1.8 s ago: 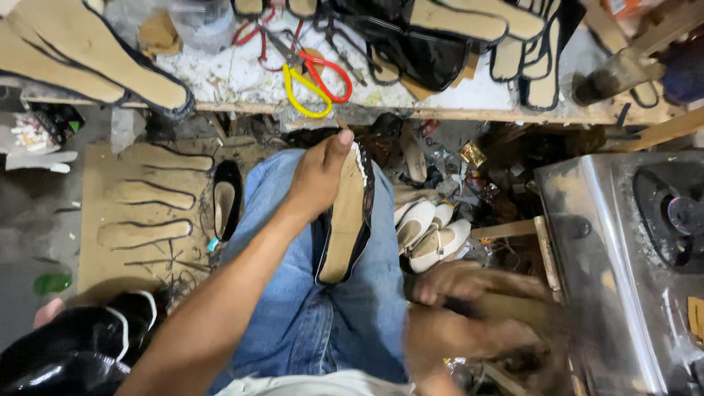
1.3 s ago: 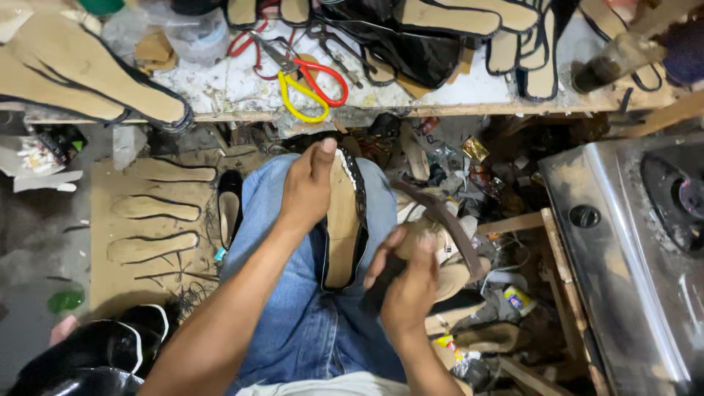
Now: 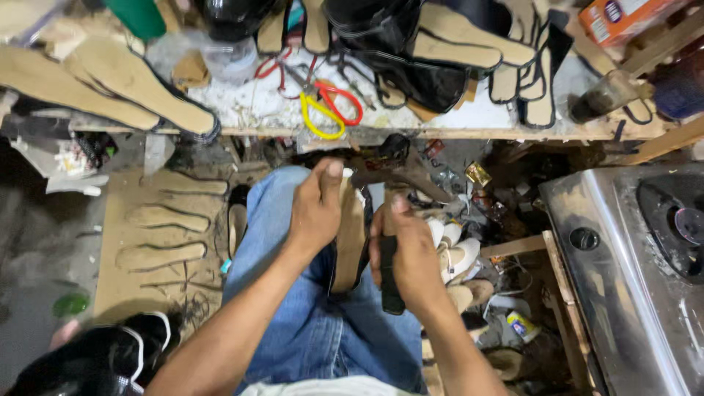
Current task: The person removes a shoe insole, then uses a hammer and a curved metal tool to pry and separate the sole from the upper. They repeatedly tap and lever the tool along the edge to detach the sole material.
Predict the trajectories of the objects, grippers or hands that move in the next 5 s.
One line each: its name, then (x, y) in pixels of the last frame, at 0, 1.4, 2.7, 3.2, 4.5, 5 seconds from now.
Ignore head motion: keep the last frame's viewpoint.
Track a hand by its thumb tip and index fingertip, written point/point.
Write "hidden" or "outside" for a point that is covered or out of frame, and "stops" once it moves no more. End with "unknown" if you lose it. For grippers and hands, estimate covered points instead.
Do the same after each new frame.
black glossy shoe with tan insole: (348, 233) (310, 233) (337, 190) (319, 209) (262, 214) (321, 231)
hammer with black wrapped handle: (393, 236) (317, 335) stops
left hand: (336, 163)/(341, 162) (185, 140)/(270, 128) (354, 227)/(318, 139) (332, 235)/(303, 153) (231, 149)/(231, 123) (281, 159)/(287, 133)
right hand: (404, 212)/(380, 240) (364, 278)/(379, 240) (367, 235)/(377, 130) (343, 231)/(317, 175) (283, 181)/(283, 144) (366, 231)/(314, 253)

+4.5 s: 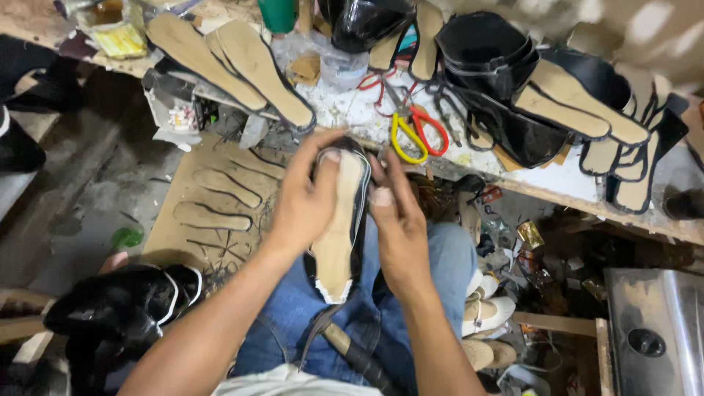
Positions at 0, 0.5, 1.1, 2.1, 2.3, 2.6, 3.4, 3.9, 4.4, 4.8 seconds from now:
black glossy shoe with tan insole: (339, 220) (384, 251) (328, 210) (347, 239) (410, 270) outside outside (406, 267) (344, 216) (349, 215)
dark metal pincers: (449, 112) (449, 112) (449, 112) (449, 112) (449, 112) (449, 112) (449, 112) (449, 112) (442, 99) (494, 112)
left hand: (333, 153)/(339, 130) (371, 174)/(380, 150) (337, 190)/(308, 136) (330, 180)/(322, 152) (395, 208)/(393, 180) (369, 254)/(379, 245) (382, 266)/(383, 223) (363, 290)/(381, 227) (328, 255)/(321, 198) (327, 259)/(328, 200)
right hand: (370, 196)/(376, 161) (425, 265)/(366, 269) (347, 229)/(356, 210) (397, 242)/(345, 243) (465, 300)/(400, 273) outside outside (468, 193)/(438, 195) (449, 113)/(454, 109) (477, 120)/(484, 116)

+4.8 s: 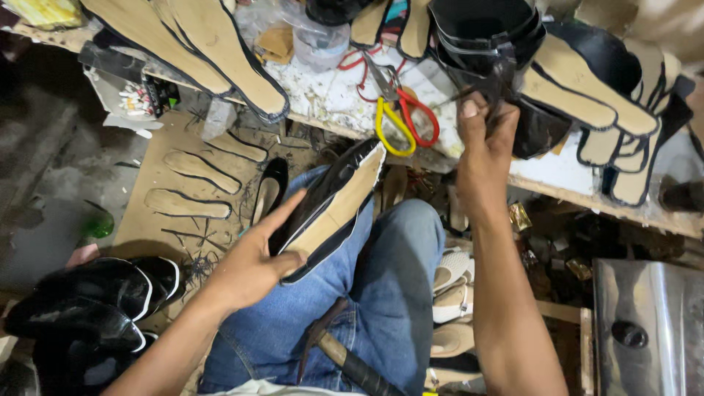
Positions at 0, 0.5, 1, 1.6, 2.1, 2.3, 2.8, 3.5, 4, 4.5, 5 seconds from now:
black glossy shoe with tan insole: (328, 211) (354, 219) (355, 220) (337, 211) (347, 218) (339, 220) (354, 220) (352, 223) (345, 224) (346, 225) (339, 223)
dark metal pincers: (489, 97) (360, 249) (359, 251) (462, 180) (350, 245) (349, 243) (373, 230) (376, 222) (376, 214) (383, 214) (402, 233)
left hand: (304, 260)/(305, 194) (322, 266)/(329, 200) (325, 262)/(323, 200) (309, 233)/(301, 191) (318, 256)/(316, 205) (320, 233)/(315, 191) (335, 249)/(342, 199) (342, 230)/(339, 177) (342, 228)/(346, 177) (346, 224)/(338, 179) (354, 195)/(342, 169)
right hand: (470, 105)/(478, 100) (384, 275)/(378, 242) (377, 263)/(374, 248) (442, 201)/(439, 180) (357, 263)/(368, 254) (358, 257)/(362, 244) (389, 252)/(397, 237) (398, 242)/(398, 226) (407, 233)/(397, 213) (392, 235)/(396, 220) (420, 252)/(420, 239)

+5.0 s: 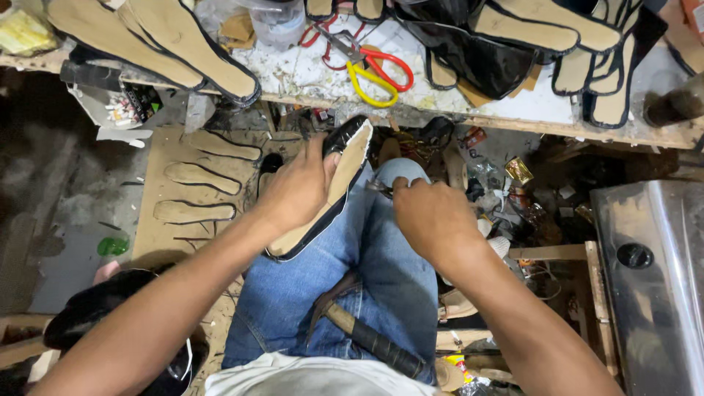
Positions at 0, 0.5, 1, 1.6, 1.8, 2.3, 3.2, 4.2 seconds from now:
black glossy shoe with tan insole: (324, 190) (321, 191) (273, 237) (290, 213) (305, 213) (307, 202) (286, 213) (302, 216)
dark metal pincers: (387, 190) (368, 227) (380, 196) (391, 186) (344, 210) (336, 213) (312, 208) (357, 189)
left hand: (333, 160)/(320, 140) (346, 149)/(343, 114) (231, 277)/(213, 238) (284, 220)/(271, 190) (282, 210)/(282, 189) (296, 229)/(295, 186) (293, 188)/(298, 165) (331, 181)/(321, 147)
right hand: (405, 204)/(404, 192) (365, 237)/(367, 234) (360, 203)/(357, 187) (354, 197)/(365, 170) (338, 228)/(345, 221) (330, 230)/(341, 232) (317, 221)/(324, 214) (377, 209)/(374, 202)

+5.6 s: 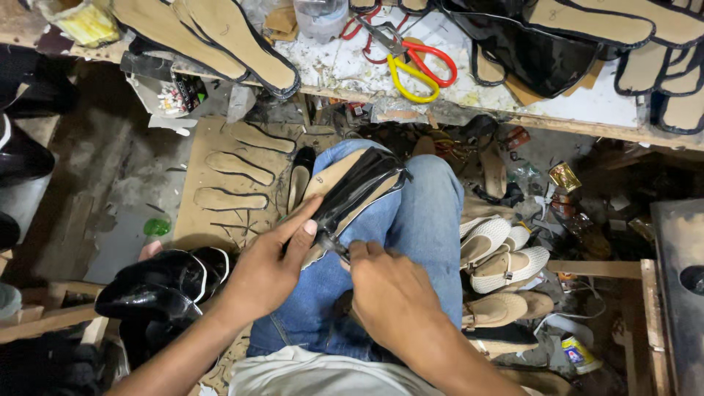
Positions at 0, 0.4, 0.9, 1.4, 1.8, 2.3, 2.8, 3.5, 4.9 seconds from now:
black glossy shoe with tan insole: (343, 204) (352, 196) (357, 200) (345, 201) (368, 207) (400, 214) (409, 211) (409, 212) (408, 216)
dark metal pincers: (339, 251) (342, 248) (321, 371) (321, 349) stops
left hand: (312, 227)/(316, 201) (328, 221)/(331, 188) (331, 225)/(331, 183) (323, 198)/(323, 164) (335, 197)/(306, 109) (372, 229)/(376, 169) (355, 193)/(368, 171) (360, 194)/(364, 173) (363, 212)/(356, 175)
right hand: (363, 277)/(361, 252) (362, 266)/(359, 247) (340, 316)/(345, 290) (341, 257)/(368, 201) (380, 297)/(410, 196) (371, 257)/(395, 183) (368, 229)/(358, 186) (369, 229)/(371, 193) (371, 230)/(393, 166)

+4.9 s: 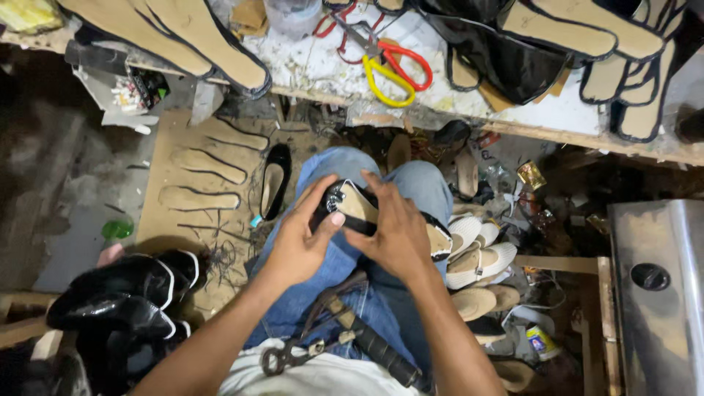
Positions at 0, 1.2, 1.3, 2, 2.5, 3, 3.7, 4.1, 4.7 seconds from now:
black glossy shoe with tan insole: (383, 220) (320, 284) (323, 287) (308, 292) (312, 292) (313, 290) (355, 217) (396, 224) (391, 222)
hammer with black wrapped handle: (357, 328) (357, 328) (357, 328) (357, 328) (357, 328) (357, 328) (357, 328) (357, 328) (341, 338)
left hand: (338, 216)/(330, 178) (322, 152)/(349, 187) (324, 159)/(350, 192) (317, 179)/(326, 193) (322, 184)/(331, 199) (321, 183)/(332, 197) (313, 153)/(329, 147) (370, 250)/(370, 185) (340, 223)/(342, 182)
right hand: (346, 233)/(367, 170) (375, 231)/(375, 197) (365, 238)/(363, 198) (346, 230)/(341, 213) (357, 236)/(351, 213) (352, 250)/(340, 213) (346, 295)/(380, 205) (347, 308)/(370, 268) (344, 323)/(349, 306)

